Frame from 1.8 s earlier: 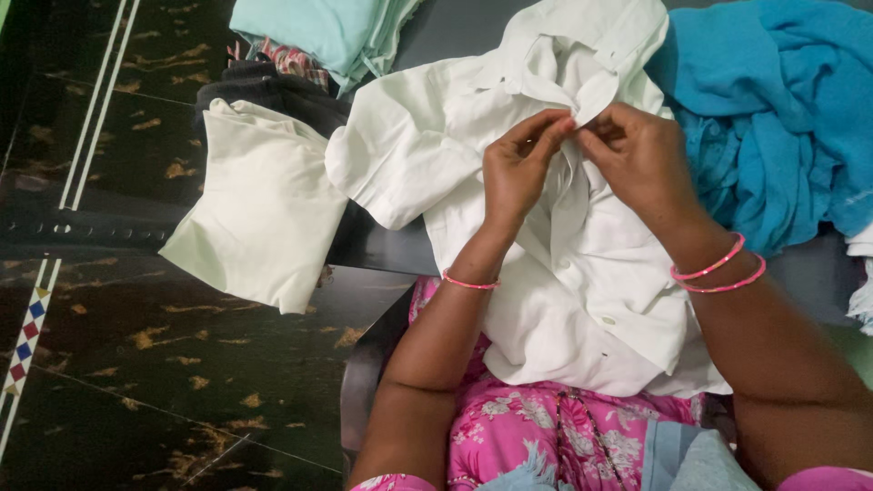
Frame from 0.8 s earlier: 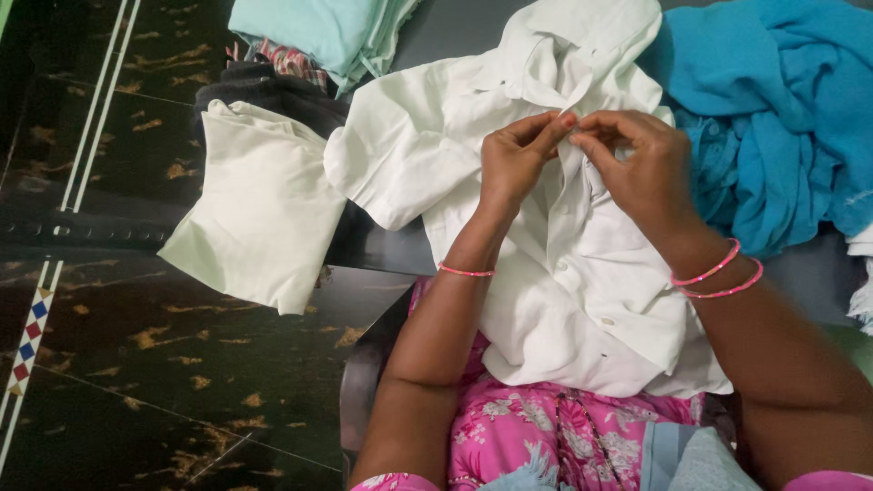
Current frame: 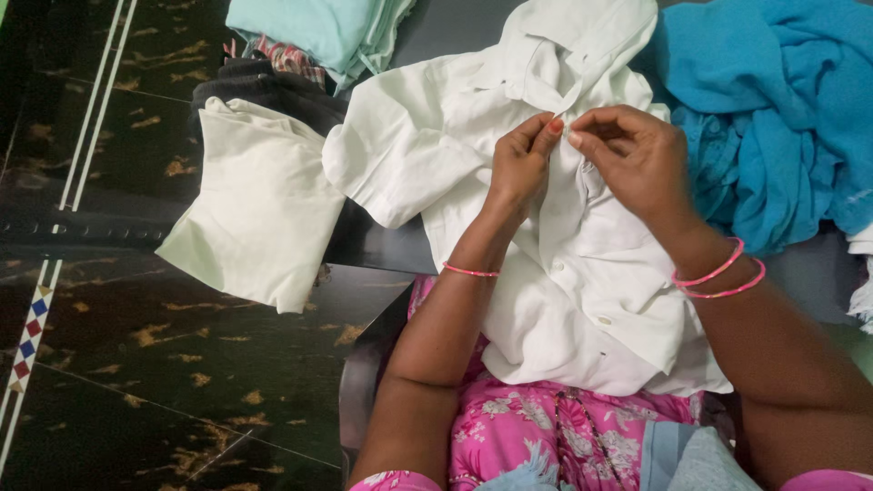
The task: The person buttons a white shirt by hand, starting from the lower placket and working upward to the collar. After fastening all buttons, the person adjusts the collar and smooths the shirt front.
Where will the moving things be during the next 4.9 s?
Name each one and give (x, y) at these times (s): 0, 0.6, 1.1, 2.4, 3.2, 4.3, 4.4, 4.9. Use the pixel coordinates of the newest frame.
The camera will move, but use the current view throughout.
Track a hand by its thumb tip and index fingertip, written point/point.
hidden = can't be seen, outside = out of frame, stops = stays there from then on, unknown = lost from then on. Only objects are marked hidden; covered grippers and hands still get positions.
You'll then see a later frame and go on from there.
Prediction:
white button-up shirt: (559, 218) (562, 219) (561, 218) (558, 213) (550, 213) (584, 224) (583, 223) (578, 227)
left hand: (559, 122)/(568, 123) (565, 126)/(571, 128) (565, 129)/(565, 125) (533, 99)/(536, 109) (513, 90)/(509, 57) (572, 173)/(557, 140) (576, 168)/(556, 137) (579, 174)/(556, 158)
right hand: (575, 137)/(580, 125) (574, 146)/(590, 125) (577, 145)/(587, 121) (610, 105)/(619, 97) (550, 87)/(588, 20) (630, 185)/(634, 171) (627, 187)/(630, 175) (606, 190)/(611, 174)

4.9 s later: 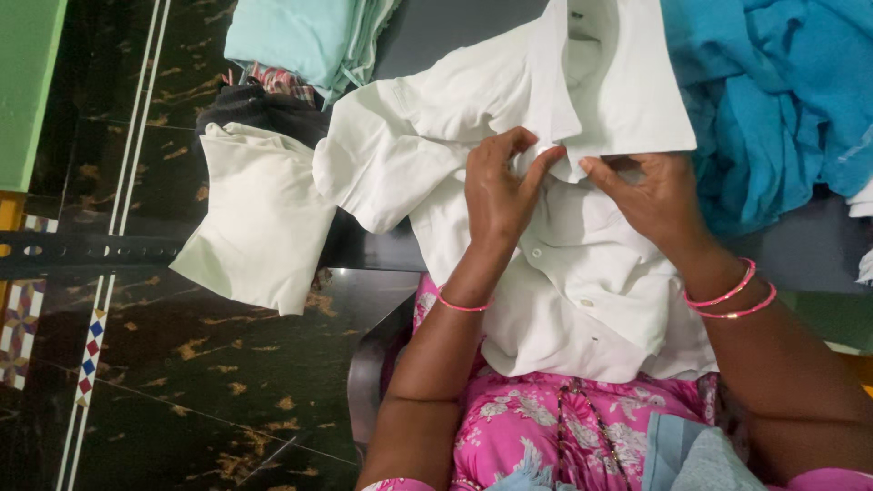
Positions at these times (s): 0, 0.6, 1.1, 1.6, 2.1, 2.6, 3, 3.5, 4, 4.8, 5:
left hand: (557, 152)/(530, 138) (554, 155)/(545, 137) (553, 144)/(545, 129) (568, 140)/(555, 142) (551, 140)/(547, 136) (549, 140)/(553, 140) (560, 139)/(563, 136) (562, 138)/(559, 125) (555, 132)/(554, 125) (563, 145)/(554, 123) (568, 148)/(553, 127)
right hand: (586, 165)/(591, 147) (578, 164)/(588, 143) (574, 149)/(595, 148) (578, 150)/(592, 145) (570, 148)/(593, 152) (578, 142)/(598, 133) (578, 137)/(593, 129) (581, 146)/(590, 119) (606, 150)/(593, 137) (567, 142)/(582, 119) (563, 142)/(584, 118)

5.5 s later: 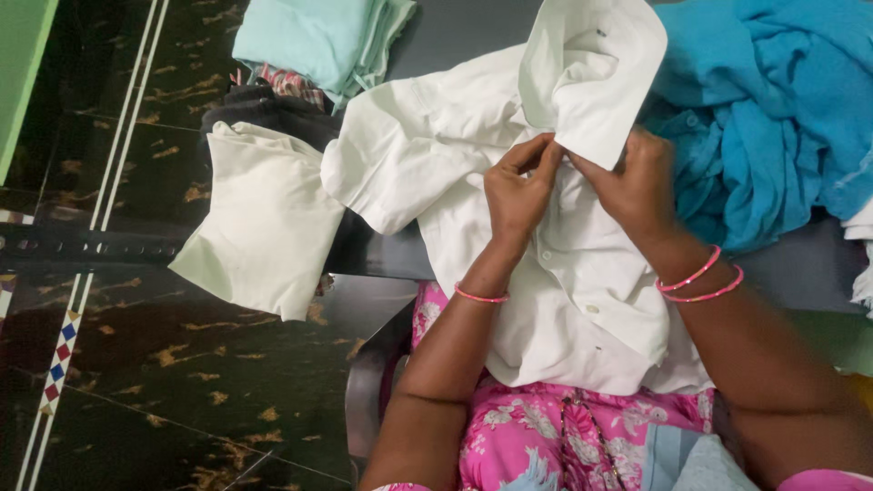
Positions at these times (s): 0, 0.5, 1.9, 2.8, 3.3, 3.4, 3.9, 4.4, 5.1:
left hand: (556, 147)/(552, 135) (547, 138)/(545, 127) (525, 145)/(526, 137) (529, 145)/(533, 140) (531, 151)/(535, 143) (532, 152)/(532, 142) (529, 150)/(537, 141) (531, 151)/(542, 138) (530, 159)/(539, 136)
right hand: (568, 147)/(585, 126) (564, 142)/(580, 120) (547, 164)/(562, 132) (563, 149)/(570, 138) (569, 157)/(564, 144) (569, 158)/(565, 143) (572, 161)/(568, 148) (571, 150)/(562, 121) (554, 161)/(561, 136)

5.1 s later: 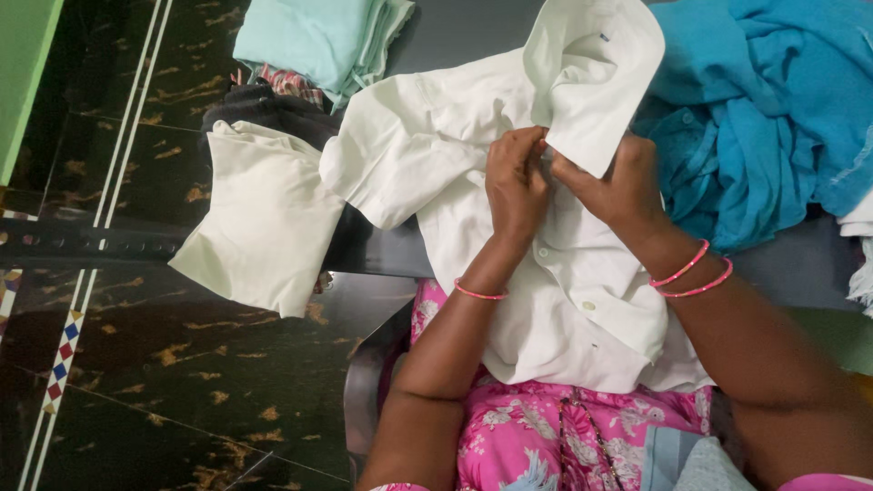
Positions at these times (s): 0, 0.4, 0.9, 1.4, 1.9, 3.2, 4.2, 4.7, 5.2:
white button-up shirt: (559, 218) (568, 220) (560, 216) (560, 217) (556, 212) (556, 233) (539, 278) stops
left hand: (532, 156)/(542, 133) (556, 161)/(560, 129) (553, 149)/(528, 120) (554, 148)/(537, 128) (518, 103)/(493, 83) (530, 171)/(552, 133) (507, 196)/(500, 181) (493, 180)/(503, 172) (485, 175)/(520, 166)
right hand: (557, 158)/(564, 133) (570, 141)/(577, 126) (560, 146)/(570, 129) (559, 158)/(570, 138) (606, 135)/(614, 102) (622, 175)/(614, 160) (605, 174)/(593, 165) (599, 160)/(592, 152) (625, 125)/(605, 134)

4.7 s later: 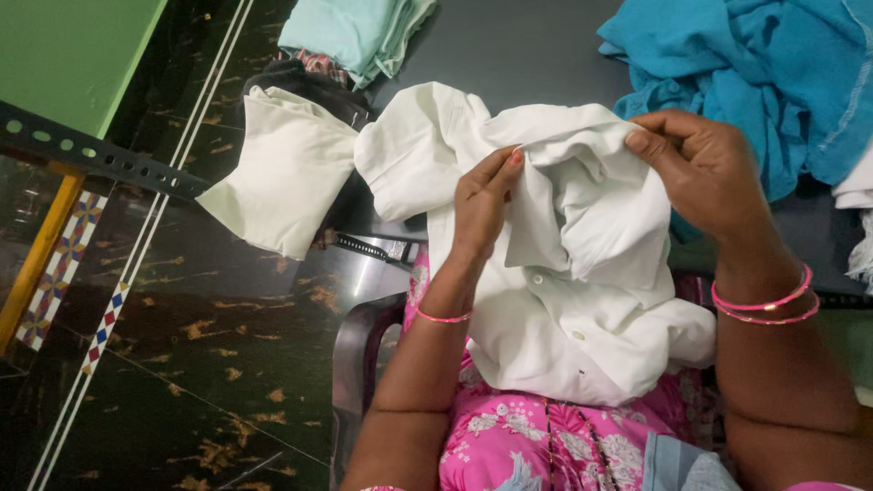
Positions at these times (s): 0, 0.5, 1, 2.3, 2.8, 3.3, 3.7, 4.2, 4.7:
white button-up shirt: (559, 252) (562, 254) (557, 247) (560, 257) (559, 263) (555, 250) (551, 248) (558, 239) (587, 242)
left hand: (517, 159)/(527, 151) (508, 151)/(545, 142) (499, 148)/(468, 115) (603, 204)/(534, 106) (602, 212)/(548, 117) (552, 191)/(498, 124) (475, 152)/(475, 167) (462, 160)/(471, 118) (649, 233)/(579, 142)
right hand: (628, 135)/(621, 128) (659, 98)/(636, 108) (612, 134)/(592, 119) (592, 154)/(574, 148) (580, 176)/(572, 169) (627, 113)/(600, 112) (627, 151)/(608, 108) (704, 100)/(711, 84) (686, 206)/(697, 67)

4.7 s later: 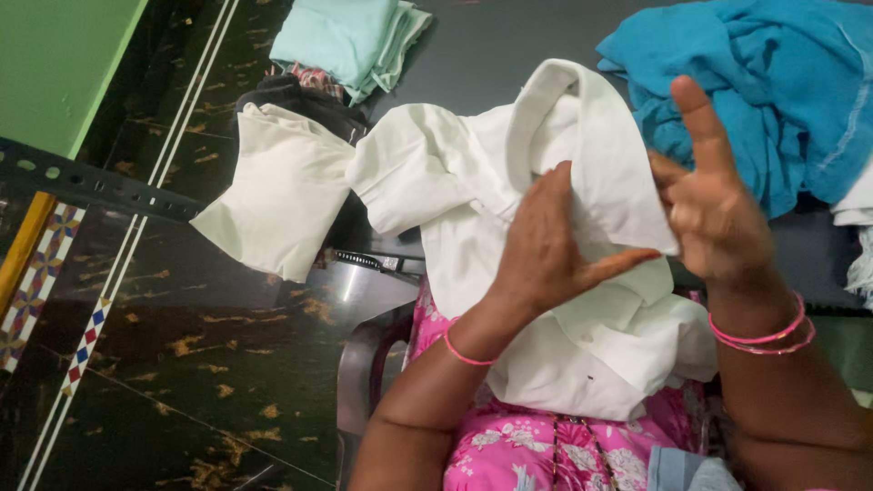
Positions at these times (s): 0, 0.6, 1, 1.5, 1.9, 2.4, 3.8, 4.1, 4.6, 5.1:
white button-up shirt: (580, 252) (564, 256) (564, 253) (570, 253) (560, 225) (556, 225) (608, 146) outside (570, 119) (577, 120)
crumpled turquoise blue cloth: (753, 102) (753, 102) (753, 102) (753, 102) (779, 111) outside outside stops
left hand: (641, 242)/(569, 154) (455, 164)/(500, 144) (412, 138)/(415, 104) (496, 185)/(499, 142) (454, 149)/(454, 132) (452, 150)/(455, 137) (418, 44)/(387, 47) outside (426, 160)/(437, 146) (472, 205)/(511, 174)
right hand: (676, 217)/(682, 80) (611, 225)/(621, 139) (672, 146)/(694, 117) (637, 211)/(653, 152) (677, 146)/(738, 51) outside (716, 82)/(729, 57) (805, 34)/outside (726, 188)/(727, 159) (666, 205)/(667, 187)

